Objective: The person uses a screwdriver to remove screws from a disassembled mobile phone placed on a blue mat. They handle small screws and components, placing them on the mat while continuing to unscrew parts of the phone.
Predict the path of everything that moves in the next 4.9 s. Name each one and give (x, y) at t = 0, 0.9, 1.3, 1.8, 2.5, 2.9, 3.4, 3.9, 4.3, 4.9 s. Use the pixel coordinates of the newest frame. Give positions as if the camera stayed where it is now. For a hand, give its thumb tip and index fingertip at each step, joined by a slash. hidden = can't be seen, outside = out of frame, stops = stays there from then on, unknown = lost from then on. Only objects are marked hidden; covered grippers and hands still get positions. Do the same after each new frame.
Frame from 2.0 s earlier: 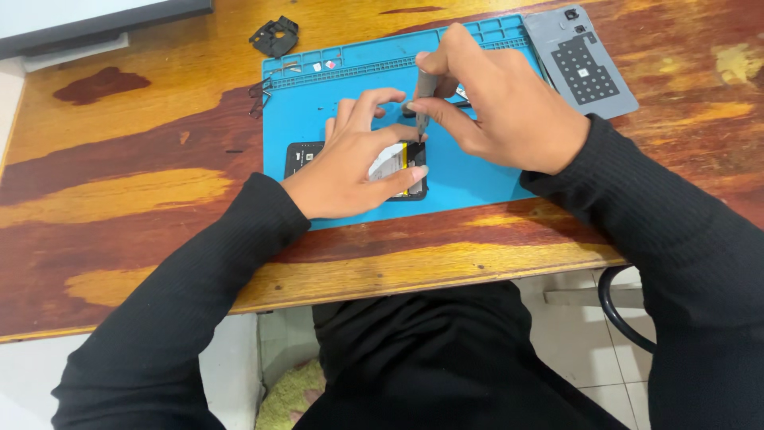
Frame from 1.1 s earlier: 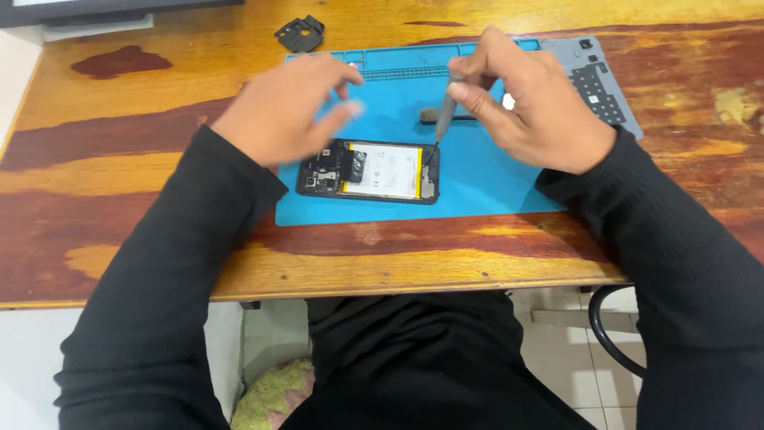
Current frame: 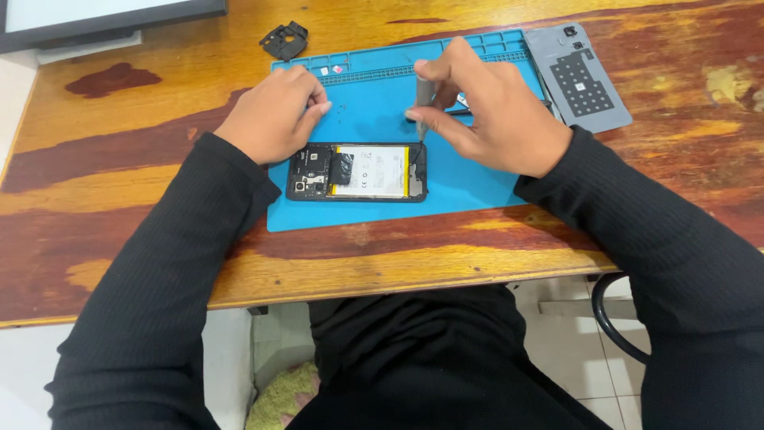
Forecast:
gray precision screwdriver: (424, 100) (443, 82) (445, 81) (449, 79) (440, 85) (438, 84) (452, 71) (498, 33) (476, 48) (476, 52)
left hand: (323, 109)/(315, 106) (368, 103)/(373, 123) (382, 108)/(386, 127) (389, 122)/(394, 137) (359, 158)/(357, 149) (347, 230)/(354, 211) (354, 219)/(358, 213) (396, 72)/(399, 88) (405, 81)/(412, 95) (406, 83)/(413, 96)
right hand: (418, 118)/(429, 76) (444, 93)/(495, 48) (443, 92)/(492, 55) (446, 91)/(499, 52) (435, 88)/(478, 56) (433, 89)/(470, 52) (442, 79)/(487, 37) (492, 51)/(566, 8) (473, 63)/(530, 22) (472, 65)/(527, 25)

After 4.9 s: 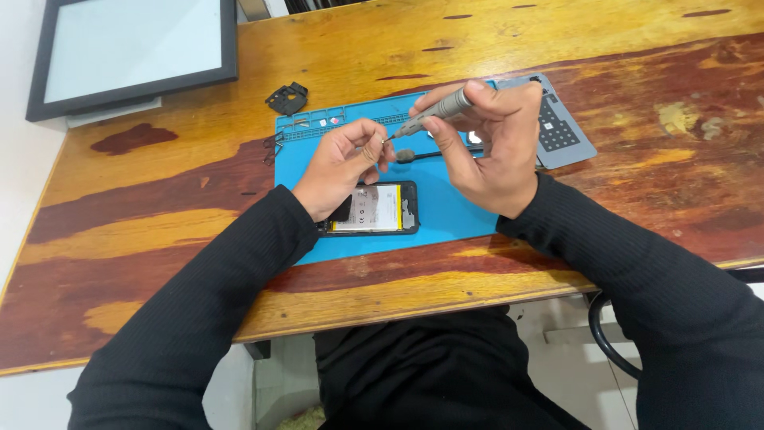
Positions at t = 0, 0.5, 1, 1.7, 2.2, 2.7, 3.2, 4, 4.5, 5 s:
gray precision screwdriver: (432, 115) (432, 117) (431, 115) (402, 180) (396, 185) (395, 193) (396, 188) (397, 191) (408, 148) (395, 148)
left hand: (380, 137)/(387, 147) (383, 138)/(390, 148) (386, 160)/(394, 167) (388, 273)/(406, 234) (388, 271)/(400, 234) (376, 257)/(388, 184) (382, 240)/(381, 178) (321, 162)/(321, 151) (334, 163)/(328, 158) (350, 157)/(342, 158)
right hand: (431, 124)/(469, 96) (431, 124)/(468, 98) (430, 121)/(459, 85) (401, 191)/(402, 153) (401, 197)/(400, 166) (407, 210)/(408, 185) (405, 197)/(413, 178) (400, 210)/(412, 181) (405, 163)/(404, 123) (393, 164)/(390, 131)

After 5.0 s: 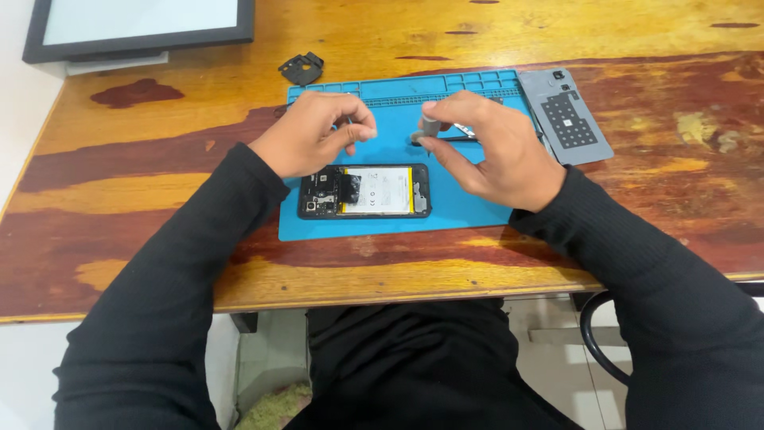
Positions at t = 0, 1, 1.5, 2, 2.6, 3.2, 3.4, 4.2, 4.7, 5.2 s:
gray precision screwdriver: (429, 127) (443, 115) (443, 115) (446, 115) (446, 114) (373, 110) (338, 116) (332, 129) stops
left hand: (373, 134)/(364, 135) (386, 119)/(387, 139) (386, 117)/(388, 141) (386, 115)/(388, 140) (386, 116)/(390, 140) (347, 149)/(360, 150) (330, 175)/(342, 166) (323, 174)/(336, 158) (306, 227)/(320, 150) (308, 226)/(314, 161)
right hand: (423, 144)/(428, 107) (448, 127)/(497, 101) (445, 130)/(492, 106) (447, 129)/(495, 99) (448, 127)/(495, 99) (377, 113)/(389, 78) (339, 123)/(348, 90) (337, 138)/(338, 108) (335, 131)/(345, 114) (339, 130)/(339, 108)

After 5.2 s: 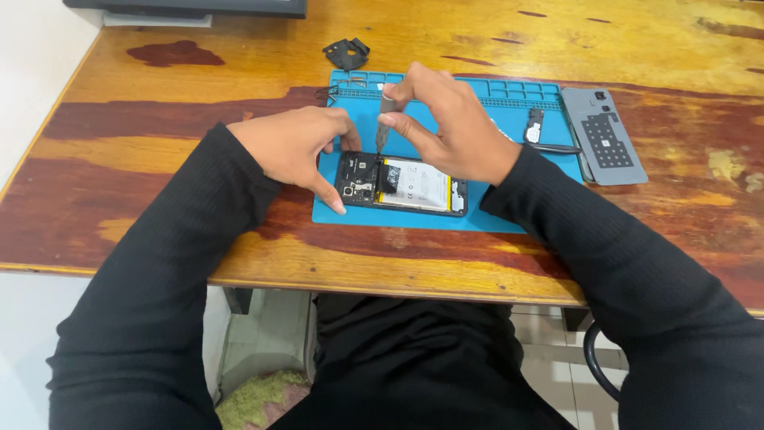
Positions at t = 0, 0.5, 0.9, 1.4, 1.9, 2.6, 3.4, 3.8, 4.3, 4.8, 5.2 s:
gray precision screwdriver: (384, 121) (427, 65) (437, 50) (432, 66) (431, 68) (435, 63) (434, 64) (435, 67) (412, 149) (400, 157) (398, 166)
opened black phone with exposed battery: (401, 184) (429, 182) (433, 187) stops
left hand: (339, 213)/(352, 150) (365, 214)/(369, 156) (384, 126)/(376, 118) (376, 100)/(373, 113) (387, 104)/(387, 132) (387, 98)/(386, 129) (387, 96)/(388, 126) (388, 101)/(398, 128) (386, 203)/(407, 196) (376, 202)/(395, 193) (378, 200)/(390, 190)
right hand: (389, 121)/(394, 100) (437, 53)/(457, 29) (448, 40)/(469, 12) (440, 53)/(469, 23) (438, 58)/(474, 41) (441, 54)/(478, 35) (437, 61)/(471, 28) (438, 60)/(472, 35) (404, 139)/(416, 112) (392, 155)/(408, 124) (395, 167)/(401, 143)

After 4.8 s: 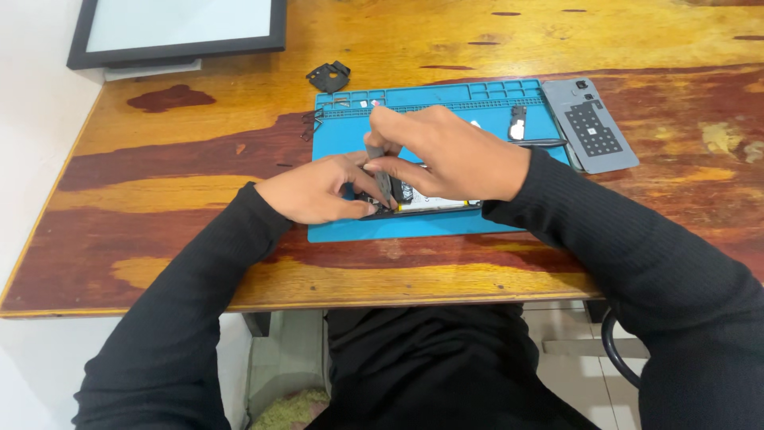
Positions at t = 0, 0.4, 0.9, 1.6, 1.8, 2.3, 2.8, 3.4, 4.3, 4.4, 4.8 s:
gray precision screwdriver: (380, 172) (379, 180) (381, 179) (388, 182) (380, 182) (380, 171) (400, 101) (402, 95) (400, 96) (397, 105) (377, 131)
left hand: (369, 215)/(387, 205) (371, 214)/(384, 203) (354, 165)/(369, 149) (372, 147)/(368, 138) (369, 148)/(369, 133) (357, 127)/(351, 123) (355, 110)/(358, 124) (358, 107)/(364, 136) (367, 122)/(370, 137) (361, 150)/(368, 150) (338, 181)/(359, 171)
right hand: (372, 171)/(383, 140) (376, 181)/(378, 159) (378, 178)/(387, 158) (375, 183)/(377, 153) (376, 189)/(377, 165) (374, 190)/(380, 154) (393, 117)/(415, 80) (403, 108)/(431, 75) (401, 106)/(429, 75) (397, 111)/(423, 84) (377, 142)/(390, 116)

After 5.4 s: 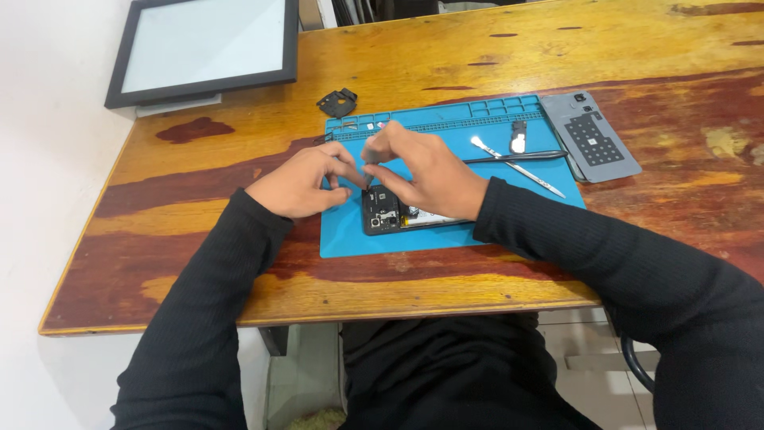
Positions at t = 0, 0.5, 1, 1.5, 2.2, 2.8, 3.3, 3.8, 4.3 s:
gray precision screwdriver: (369, 162) (352, 162) (361, 160) (348, 166) (376, 139) (389, 112) stops
left hand: (343, 196)/(360, 189) (352, 169)/(350, 157) (370, 156)/(375, 140) (366, 160)/(377, 142) (357, 124)/(357, 140) stops
right hand: (371, 174)/(375, 147) (352, 174)/(356, 161) (357, 155)/(366, 143) (351, 184)/(356, 155) (373, 150)/(385, 114) (388, 124)/(414, 94) stops

